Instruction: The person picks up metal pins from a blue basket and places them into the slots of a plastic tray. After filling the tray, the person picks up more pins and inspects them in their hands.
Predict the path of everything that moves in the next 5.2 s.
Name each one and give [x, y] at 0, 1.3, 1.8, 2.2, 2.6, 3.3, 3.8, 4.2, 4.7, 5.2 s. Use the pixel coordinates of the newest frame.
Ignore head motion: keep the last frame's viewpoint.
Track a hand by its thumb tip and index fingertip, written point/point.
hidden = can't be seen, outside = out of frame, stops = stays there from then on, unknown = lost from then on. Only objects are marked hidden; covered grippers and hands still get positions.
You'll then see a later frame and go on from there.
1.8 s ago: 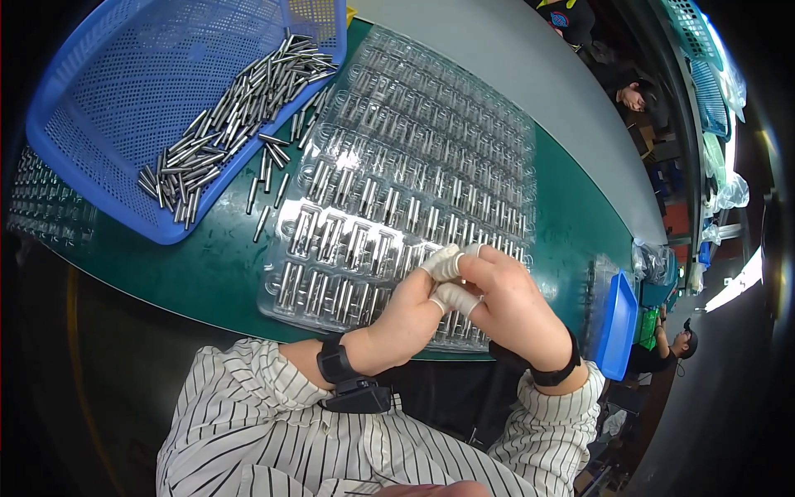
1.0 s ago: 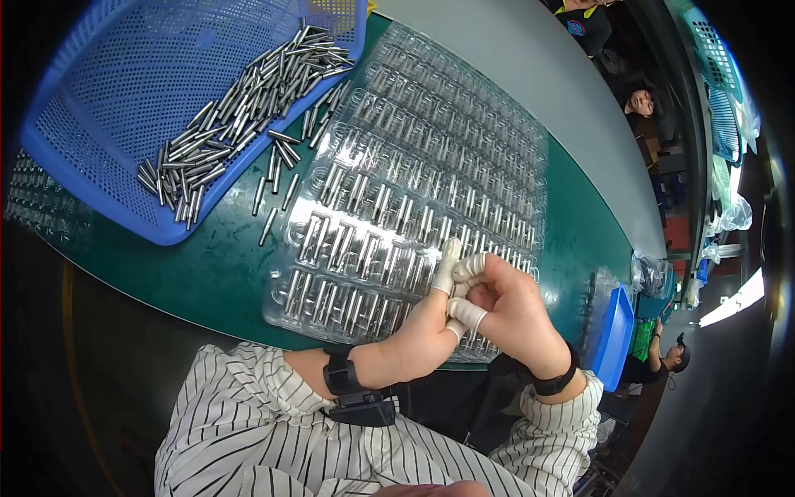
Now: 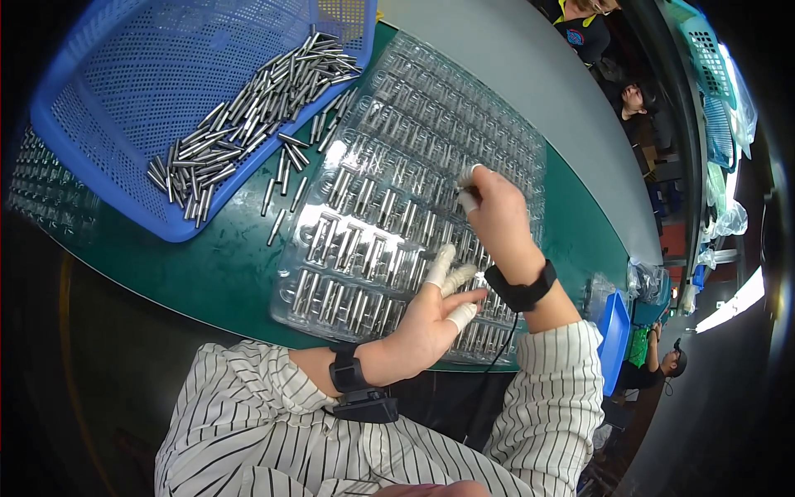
handful of metal pins: hidden hidden hidden hidden [556, 219] [540, 258] [498, 216] [520, 252] [479, 282] [428, 263]
left hand: [471, 308]/[446, 248] [577, 208]/[567, 131] [543, 210]/[538, 148] [554, 231]/[538, 188] [563, 240]/[546, 208] [543, 270]/[539, 244] [529, 191]/[511, 185] [574, 189]/[551, 201] [541, 205]/[519, 213] [489, 152]/[475, 174]
right hand: [468, 199]/[471, 185] [595, 377]/[602, 368] [603, 387]/[607, 382] [608, 391]/[611, 388] [608, 390]/[611, 387] [612, 401]/[613, 399] [612, 391]/[612, 390] [606, 388]/[606, 385] [591, 381]/[592, 377] [578, 380]/[581, 372]

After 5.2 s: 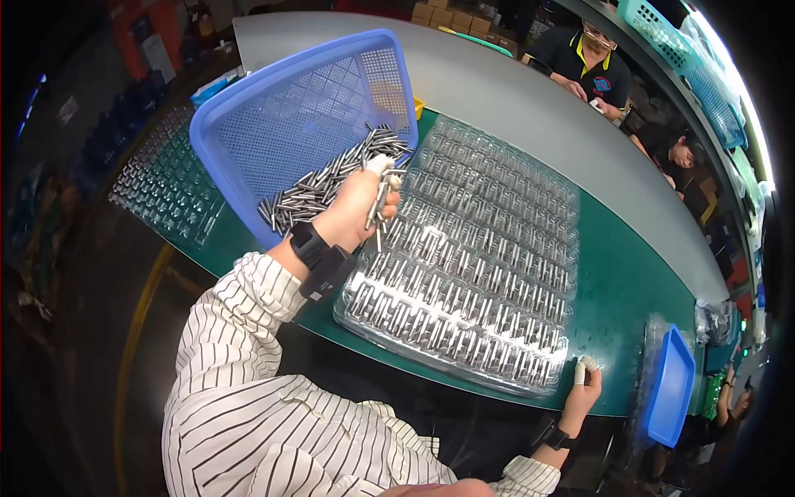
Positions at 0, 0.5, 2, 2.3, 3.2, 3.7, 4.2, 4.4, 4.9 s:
handful of metal pins: [379, 205] [378, 207] [407, 195] [404, 193] [418, 193] [412, 190] [416, 190] [409, 184] [408, 180]
metal pin: hidden hidden [442, 168] [457, 195] hidden hidden hidden hidden hidden
left hand: [389, 159]/[391, 169] [383, 165]/[390, 174] [417, 162]/[429, 171] [413, 161]/[427, 168] [421, 159]/[441, 180] [414, 155]/[436, 176] [416, 155]/[439, 173] [410, 150]/[433, 165] [410, 148]/[434, 159]
right hand: [582, 363]/[585, 357] [412, 281]/[404, 251] [450, 169]/[451, 168] [463, 188]/[463, 183] [436, 173]/[437, 165] [424, 169]/[429, 168] [429, 163]/[437, 162] [460, 148]/[469, 153] [448, 167]/[451, 161]

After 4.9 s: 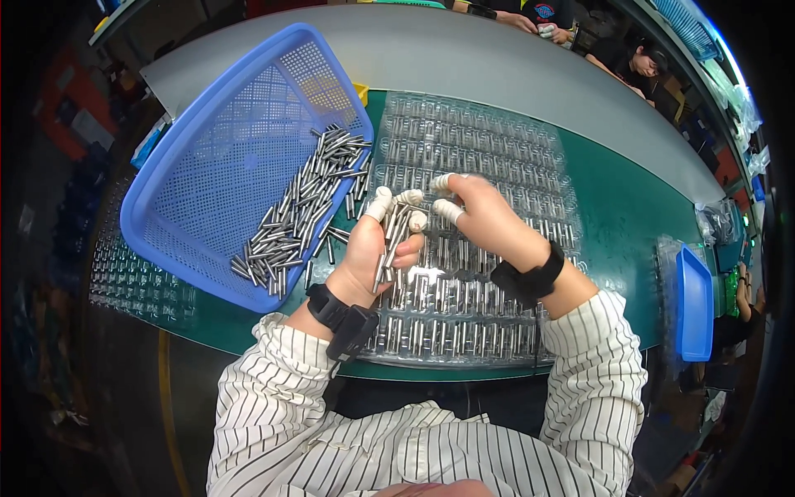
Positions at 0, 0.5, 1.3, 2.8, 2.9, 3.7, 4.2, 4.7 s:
handful of metal pins: [393, 236] [379, 235] [331, 236] [304, 243] [303, 243] [292, 249] stops
left hand: [382, 190]/[418, 199] [370, 189]/[405, 193] [309, 201]/[330, 199] [275, 215]/[289, 212] [274, 215]/[289, 213] [263, 223]/[281, 220] stops
right hand: [437, 201]/[438, 189] [443, 192]/[439, 181] [340, 288]/[343, 268] [373, 233]/[371, 224] [370, 237]/[368, 229] [343, 243]/[334, 233] [365, 238]/[360, 228] [306, 288]/[290, 273]

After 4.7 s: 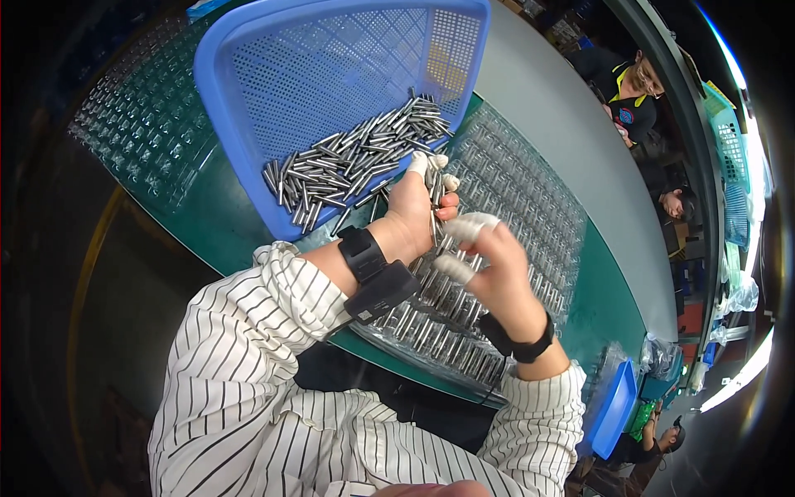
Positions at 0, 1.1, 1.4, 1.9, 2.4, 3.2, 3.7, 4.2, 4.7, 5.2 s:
handful of metal pins: [435, 196] [447, 210] [449, 209] [447, 211] [449, 214] [446, 213] [445, 213] [443, 213] [442, 213] [439, 186]
pair of metal pins: hidden [451, 236] [450, 242] [446, 244] [448, 241] [446, 237] [444, 240] [450, 241] [456, 243] [508, 217]
left hand: [421, 153]/[444, 165] [438, 175]/[453, 186] [442, 177]/[456, 187] [440, 179]/[458, 190] [440, 183]/[458, 193] [437, 183]/[455, 193] [436, 183]/[453, 194] [435, 184]/[452, 195] [437, 181]/[454, 192] [429, 152]/[449, 161]
right hand: [454, 249]/[455, 225] [464, 249]/[467, 234] [460, 256]/[464, 247] [459, 259]/[460, 252] [460, 247]/[461, 232] stops

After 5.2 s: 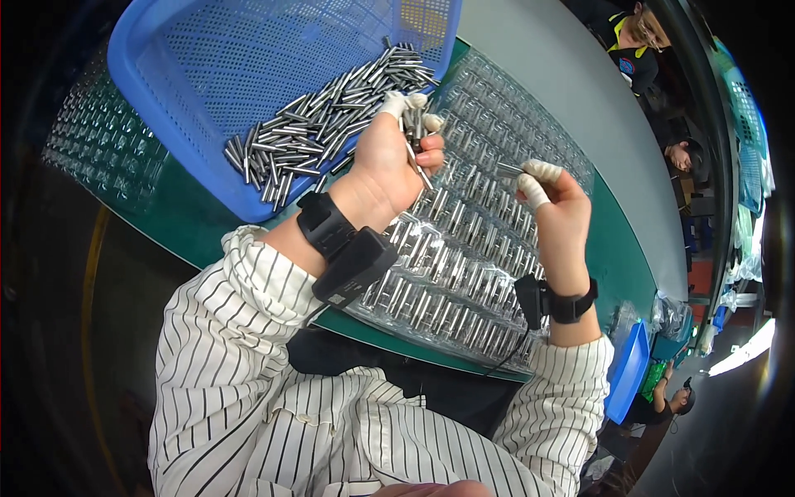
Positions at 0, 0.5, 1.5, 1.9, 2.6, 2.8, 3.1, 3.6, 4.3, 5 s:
handful of metal pins: [414, 137] [439, 130] [452, 149] [465, 159] [470, 150] [475, 142] [484, 131] [438, 104] [433, 98] [445, 108]
left hand: [397, 94]/[424, 103] [422, 86]/[449, 96] [438, 105]/[469, 118] [456, 123]/[485, 139] [469, 105]/[495, 117] [468, 103]/[496, 114] [468, 90]/[500, 101] [414, 66]/[440, 76] [409, 60]/[431, 68] [424, 72]/[451, 79]
right hand: [521, 179]/[522, 168] [493, 174]/[493, 162] [474, 210]/[458, 184] [490, 221]/[465, 201] [495, 168]/[494, 154] [493, 166]/[499, 154] [518, 134]/[524, 128] [474, 142]/[483, 157] [480, 141]/[484, 134] [514, 152]/[517, 127]

